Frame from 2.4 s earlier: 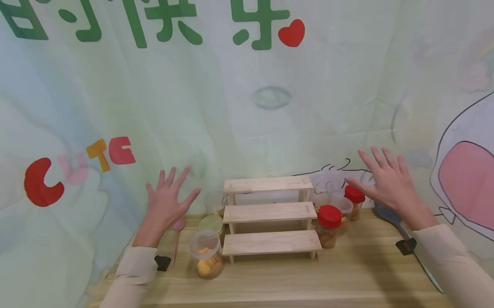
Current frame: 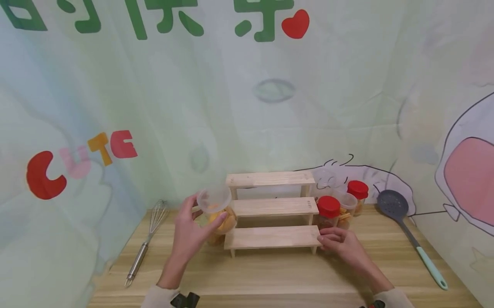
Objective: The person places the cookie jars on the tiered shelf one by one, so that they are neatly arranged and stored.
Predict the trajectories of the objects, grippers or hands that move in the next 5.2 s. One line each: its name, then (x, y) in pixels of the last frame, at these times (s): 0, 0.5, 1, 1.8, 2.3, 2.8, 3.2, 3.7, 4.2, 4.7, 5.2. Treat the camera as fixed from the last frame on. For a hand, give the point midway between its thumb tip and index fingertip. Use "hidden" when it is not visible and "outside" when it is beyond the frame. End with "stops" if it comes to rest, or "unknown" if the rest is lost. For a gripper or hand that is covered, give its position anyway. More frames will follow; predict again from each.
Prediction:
wide clear cookie jar: (218, 210) (248, 184) (269, 170) (291, 165) (295, 163) stops
gold-lidded glass cookie jar: (213, 224) (213, 224) (213, 224) (213, 224) (213, 224) (213, 224) (213, 224) (213, 224) (212, 225) (213, 224) (203, 217)
left hand: (208, 203) (237, 174) (257, 160) (279, 171) (282, 170) (279, 173) (255, 188) (213, 204) (207, 219) (208, 221) (198, 212)

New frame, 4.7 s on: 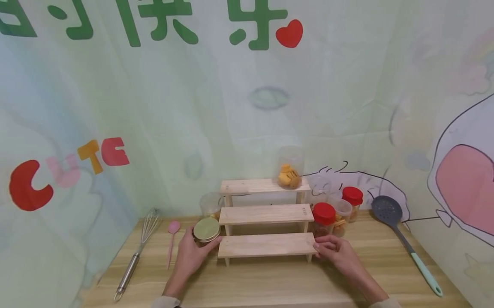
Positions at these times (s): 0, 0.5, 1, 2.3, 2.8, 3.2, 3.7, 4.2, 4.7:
gold-lidded glass cookie jar: (207, 234) (197, 226) (200, 213) (255, 176) (259, 174) stops
left hand: (202, 229) (192, 220) (194, 206) (247, 173) (248, 177) (251, 176) (235, 178) (202, 190) (201, 197)

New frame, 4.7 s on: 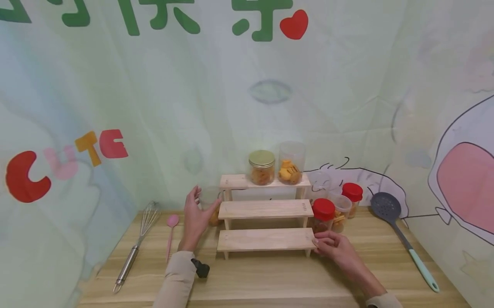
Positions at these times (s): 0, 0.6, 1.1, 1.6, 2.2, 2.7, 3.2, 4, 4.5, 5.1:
wide clear cookie jar: (211, 206) (210, 205) (210, 204) (203, 192) (213, 160) (235, 165) stops
left hand: (201, 191) (200, 196) (201, 202) (195, 188) (206, 159) (226, 164) (229, 172) (219, 184) (208, 211) (214, 229)
right hand: (304, 236) (304, 236) (304, 236) (303, 235) (304, 235) (304, 235) (303, 236) (304, 236) (306, 228) (311, 206)

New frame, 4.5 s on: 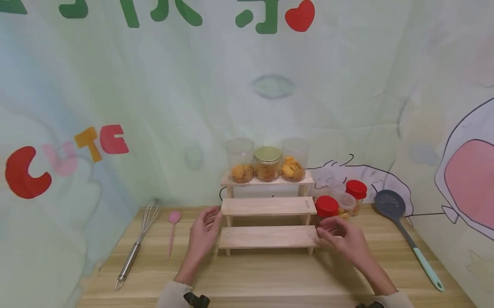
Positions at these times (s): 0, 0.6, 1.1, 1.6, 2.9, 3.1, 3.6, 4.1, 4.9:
red-lidded cookie jar: (326, 213) (326, 215) (326, 216) (329, 210) (288, 206) (278, 201) (258, 193) (253, 191) (254, 191)
left hand: (210, 208) (216, 227) stops
right hand: (309, 226) (314, 204) (314, 203) (319, 197) (278, 191) (268, 185) (246, 180) (240, 178) (301, 184)

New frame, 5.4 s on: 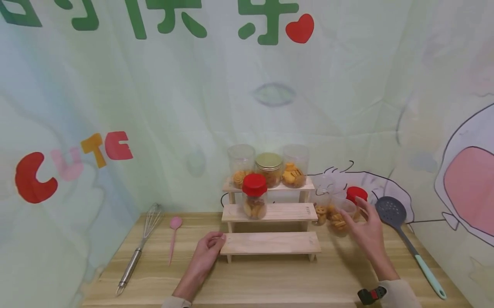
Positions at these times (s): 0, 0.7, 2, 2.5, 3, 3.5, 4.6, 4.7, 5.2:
slim cookie jar with translucent lid: (342, 217) (342, 217) (339, 209) (332, 204) (307, 203) (283, 198) (272, 195) stops
right hand: (336, 203) (333, 208) (331, 199) (324, 195) (297, 194) (273, 189) (265, 193) (270, 197) (311, 203)

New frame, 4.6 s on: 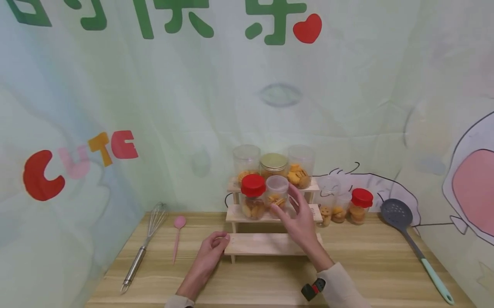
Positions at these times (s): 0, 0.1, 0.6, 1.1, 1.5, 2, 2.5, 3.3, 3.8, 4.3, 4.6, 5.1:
red-lidded cookie jar: (359, 206) (359, 206) (359, 206) (359, 206) (359, 205) (359, 205) (361, 209) (361, 208) (348, 202) (328, 199) (315, 198) (300, 199)
right hand: (270, 194) (275, 197) (316, 204) (356, 193) (354, 195) (352, 197) (354, 201) (355, 199) (342, 192) (321, 186) (306, 187) (292, 187)

